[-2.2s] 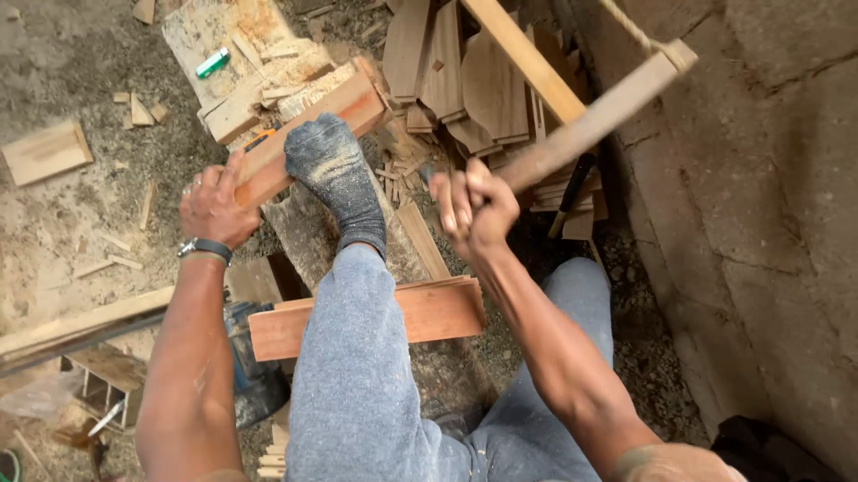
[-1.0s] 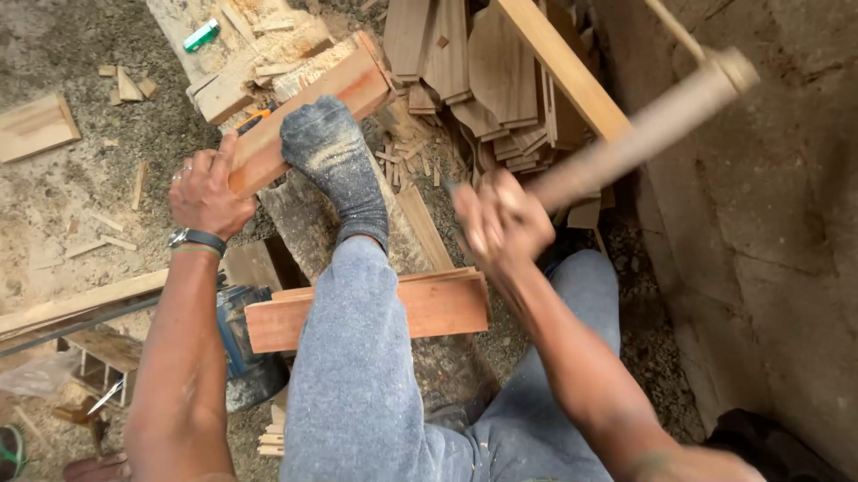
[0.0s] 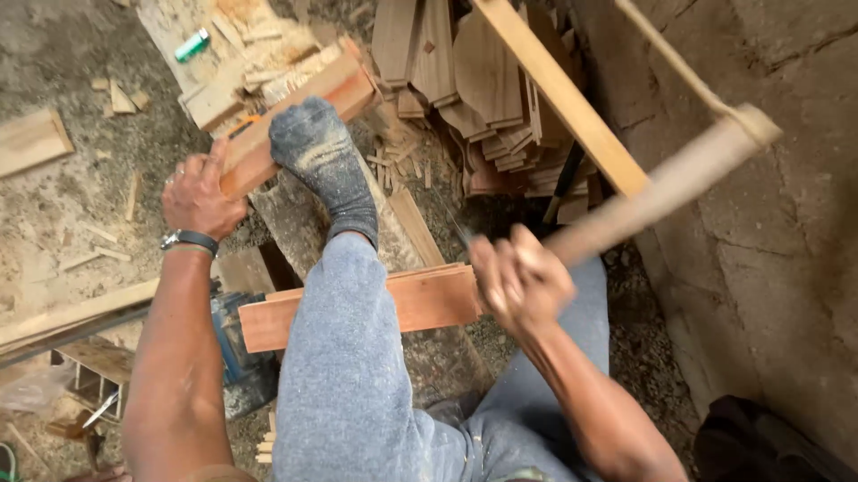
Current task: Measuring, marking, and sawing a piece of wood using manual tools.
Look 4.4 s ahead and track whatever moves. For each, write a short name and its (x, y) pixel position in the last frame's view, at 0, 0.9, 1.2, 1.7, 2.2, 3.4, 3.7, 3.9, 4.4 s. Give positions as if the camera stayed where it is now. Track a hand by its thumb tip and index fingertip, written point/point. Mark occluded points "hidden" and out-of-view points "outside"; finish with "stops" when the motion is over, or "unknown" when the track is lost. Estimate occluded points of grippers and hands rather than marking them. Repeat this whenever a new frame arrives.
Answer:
wooden bow saw: (566, 100) (589, 128) (520, 46) (526, 50) (602, 138) (594, 119) (551, 63) (552, 66) (545, 58)
right hand: (523, 256)/(529, 279) (563, 308)/(566, 333) (473, 164)/(485, 185) (492, 184)/(499, 213) (582, 325)/(587, 347) (559, 301)/(558, 295) (491, 191)/(500, 220) (487, 177)/(501, 216) (469, 155)/(475, 200)

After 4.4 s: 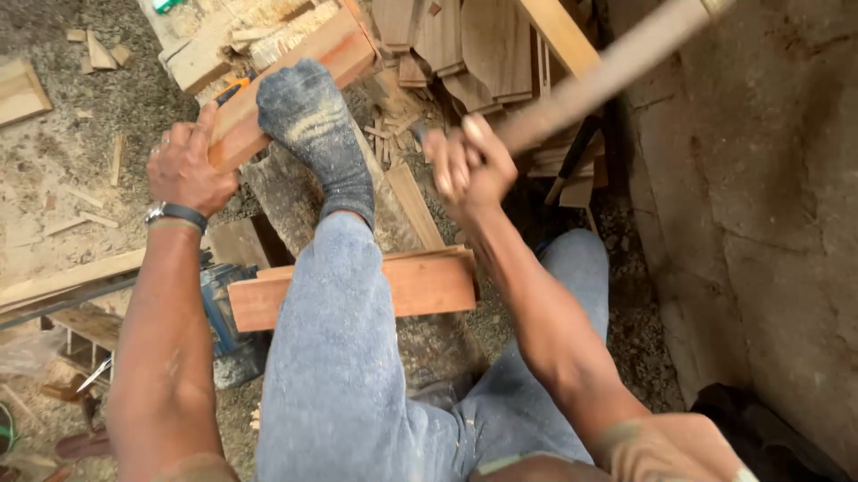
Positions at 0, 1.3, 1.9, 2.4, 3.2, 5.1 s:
wooden bow saw: (563, 37) (556, 36) (638, 143) (598, 85) (612, 100) hidden
reddish wooden plank: (291, 91) (294, 92) (295, 95) (292, 95) (291, 97) (298, 162)
left hand: (227, 174)/(212, 108) (227, 174)/(215, 106) (226, 177)/(215, 112) (229, 173)/(214, 110) (230, 171)/(215, 111) (299, 189)/(260, 138)
right hand: (473, 141)/(478, 189) (485, 156)/(495, 195) (581, 334)/(590, 364) (537, 254)/(550, 281) (557, 288)/(561, 311) unknown

